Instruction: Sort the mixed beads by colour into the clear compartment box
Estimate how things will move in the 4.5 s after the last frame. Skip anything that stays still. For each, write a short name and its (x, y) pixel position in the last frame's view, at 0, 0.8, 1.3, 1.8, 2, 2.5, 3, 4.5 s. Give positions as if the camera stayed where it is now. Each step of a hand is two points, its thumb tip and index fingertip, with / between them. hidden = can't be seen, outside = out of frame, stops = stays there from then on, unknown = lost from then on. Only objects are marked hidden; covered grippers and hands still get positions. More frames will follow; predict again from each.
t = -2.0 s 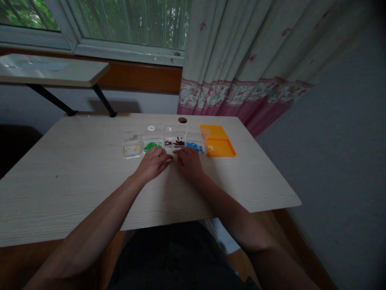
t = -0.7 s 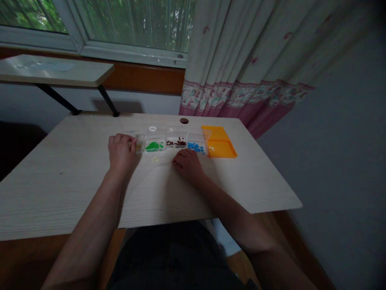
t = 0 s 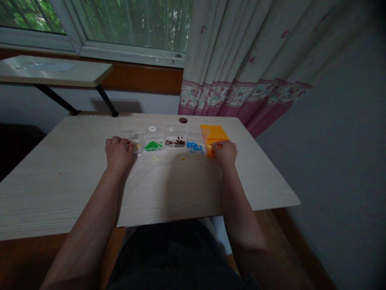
small white bead: hidden hidden hidden hidden hidden (179, 163) (179, 161) (214, 137)
left hand: (133, 143)/(131, 145) (164, 156)/(166, 154) (163, 156)/(165, 154) (164, 158)/(167, 155) (169, 163)/(171, 160) (170, 164)/(169, 162) (169, 165)/(167, 161) (133, 140)/(130, 143)
right hand: (216, 144)/(214, 145) (186, 158)/(184, 157) (184, 159)/(182, 159) (175, 160)/(171, 160) (181, 159)/(179, 158) (181, 164)/(180, 161) (180, 161)/(180, 161) (215, 137)/(213, 137)

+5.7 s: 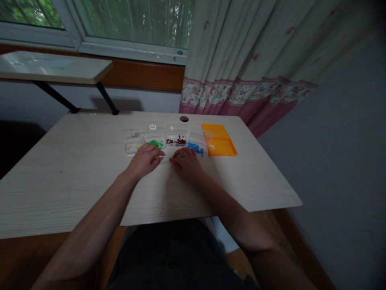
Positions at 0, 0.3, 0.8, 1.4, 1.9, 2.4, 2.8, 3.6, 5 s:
small yellow bead: hidden hidden (165, 159) (155, 149) (154, 149) (129, 140) (129, 142) hidden hidden
small white bead: hidden hidden hidden hidden (175, 160) (215, 138) (215, 145) hidden hidden
left hand: (161, 158)/(164, 156) (165, 161)/(167, 159) (165, 159)/(164, 160) (156, 149)/(155, 150) (155, 148)/(153, 150) (130, 138)/(128, 141) (129, 139)/(128, 142) (157, 153)/(159, 152) (167, 161)/(167, 158)
right hand: (174, 163)/(169, 161) (177, 160)/(170, 156) (176, 159)/(171, 156) (169, 164)/(163, 159) (176, 160)/(175, 159) (217, 137)/(215, 138) (220, 144)/(218, 144) (192, 149)/(191, 150) (184, 153)/(177, 150)

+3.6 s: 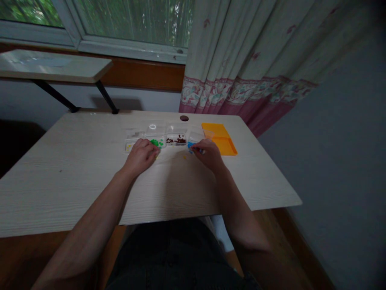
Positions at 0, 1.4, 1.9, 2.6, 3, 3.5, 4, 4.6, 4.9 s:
small white bead: hidden hidden hidden (174, 156) (190, 143) (219, 142) hidden hidden hidden
left hand: (157, 152)/(159, 151) (167, 160)/(167, 158) (153, 145)/(152, 146) (135, 137)/(135, 141) (132, 138)/(131, 141) (135, 139)/(133, 141) (141, 140)/(139, 141) (146, 141)/(144, 144) (149, 143)/(147, 144)
right hand: (192, 148)/(191, 149) (184, 152)/(177, 149) (173, 160)/(167, 156) (175, 159)/(173, 158) (191, 144)/(190, 145) (222, 142)/(221, 142) (226, 136)/(225, 137) (185, 157)/(187, 156) (184, 157)/(183, 158)

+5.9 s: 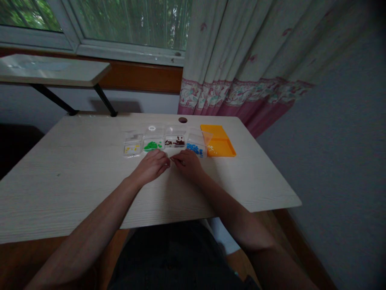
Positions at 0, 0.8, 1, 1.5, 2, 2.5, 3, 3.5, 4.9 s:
small yellow bead: (168, 164) (142, 142) (139, 139) (136, 139) (134, 141) (132, 141) stops
small white bead: hidden hidden hidden hidden hidden (172, 163) (181, 150) (186, 146) (185, 147)
left hand: (169, 166)/(169, 166) (141, 142)/(142, 143) (138, 140)/(137, 139) (134, 141)/(135, 138) (133, 140)/(134, 140) (133, 139)/(133, 143) (129, 139)/(130, 142) stops
right hand: (174, 161)/(171, 160) (175, 160)/(172, 160) (168, 167)/(165, 160) (159, 173)/(157, 163) (175, 163)/(172, 158) (172, 164)/(172, 164) (182, 151)/(180, 151) (187, 146)/(186, 147) (186, 146)/(185, 147)

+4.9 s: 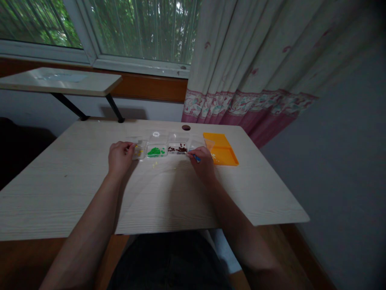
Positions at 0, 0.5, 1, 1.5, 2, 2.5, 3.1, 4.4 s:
small white bead: (188, 154) (187, 153) (188, 153) (187, 153) (188, 153) (188, 152) (211, 143) (212, 147)
right hand: (188, 153)/(187, 154) (188, 153)/(187, 154) (188, 153)/(187, 154) (188, 153)/(187, 154) (189, 153)/(187, 154) (190, 153)/(188, 154) (213, 144)/(210, 144) (213, 147)/(211, 147)

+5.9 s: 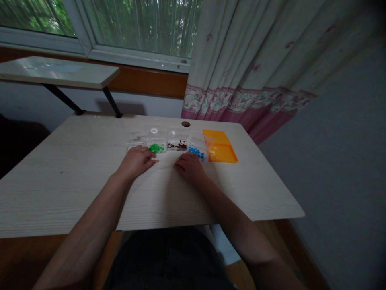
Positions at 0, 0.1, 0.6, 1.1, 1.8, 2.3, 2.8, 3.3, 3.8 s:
small white bead: (176, 164) (175, 164) (214, 140) (218, 148) hidden hidden hidden hidden hidden
small white bead: hidden hidden hidden hidden (167, 158) (170, 161) (170, 162) (215, 138) (219, 145)
left hand: (156, 161)/(156, 158) (157, 162)/(156, 158) (159, 160)/(157, 161) (159, 156)/(158, 158) (165, 157)/(165, 157) (168, 162)/(169, 158) (168, 165)/(170, 160) (152, 153)/(153, 151) (150, 156)/(151, 155)
right hand: (176, 166)/(174, 166) (176, 165)/(175, 165) (217, 141)/(215, 141) (221, 148)/(220, 148) (186, 154)/(182, 149) (172, 165)/(169, 161) (171, 165)/(169, 164) (218, 140)/(215, 137) (223, 149)/(220, 144)

